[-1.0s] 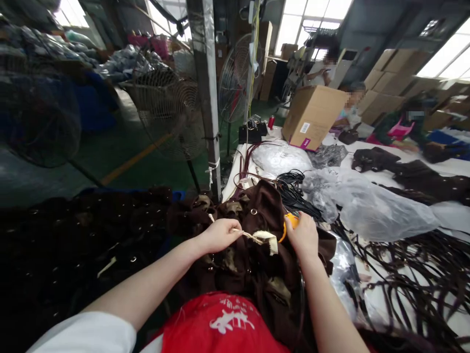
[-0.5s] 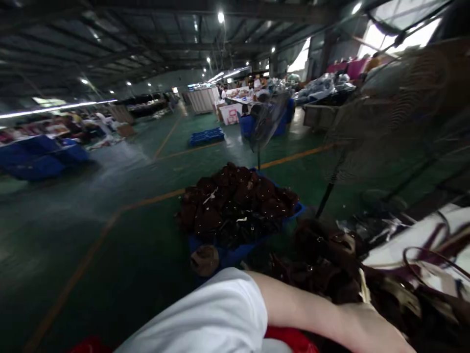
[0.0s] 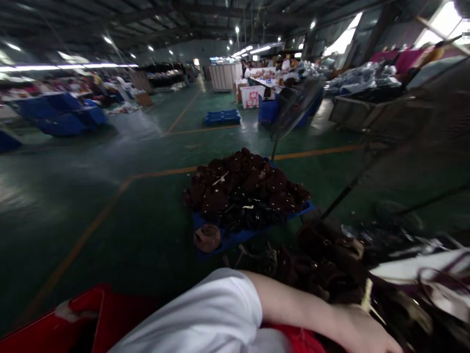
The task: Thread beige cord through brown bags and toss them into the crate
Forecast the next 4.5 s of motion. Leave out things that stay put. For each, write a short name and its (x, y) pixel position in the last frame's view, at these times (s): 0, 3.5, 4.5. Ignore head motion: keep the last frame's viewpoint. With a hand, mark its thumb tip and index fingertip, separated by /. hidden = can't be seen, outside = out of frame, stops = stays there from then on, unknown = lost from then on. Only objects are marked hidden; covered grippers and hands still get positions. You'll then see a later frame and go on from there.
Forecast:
beige cord: (367, 296) outside hidden
bundle of brown bags: (360, 275) outside hidden
left hand: outside (367, 326)/(363, 327) unknown
right hand: (367, 309)/(353, 303) outside unknown

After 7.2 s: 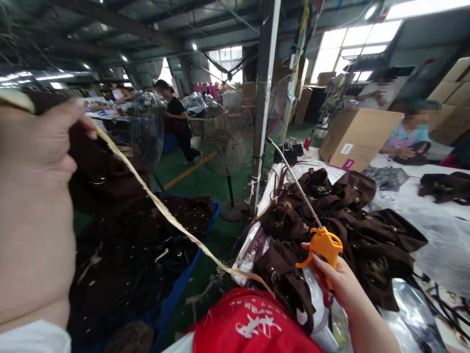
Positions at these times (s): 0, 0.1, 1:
orange air blow gun: (325, 247) (323, 244) (249, 197)
beige cord: hidden (173, 210) (221, 215)
brown bag: hidden (108, 172) (187, 259)
right hand: (312, 252)/(303, 246) (313, 252)/(302, 247) (243, 204)/(241, 207)

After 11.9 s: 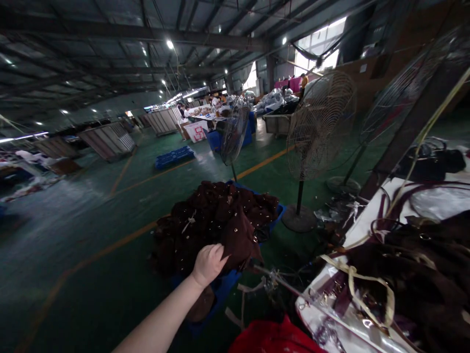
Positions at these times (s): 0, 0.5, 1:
left hand: (229, 254)/(226, 257) (250, 227)/(252, 235) unknown

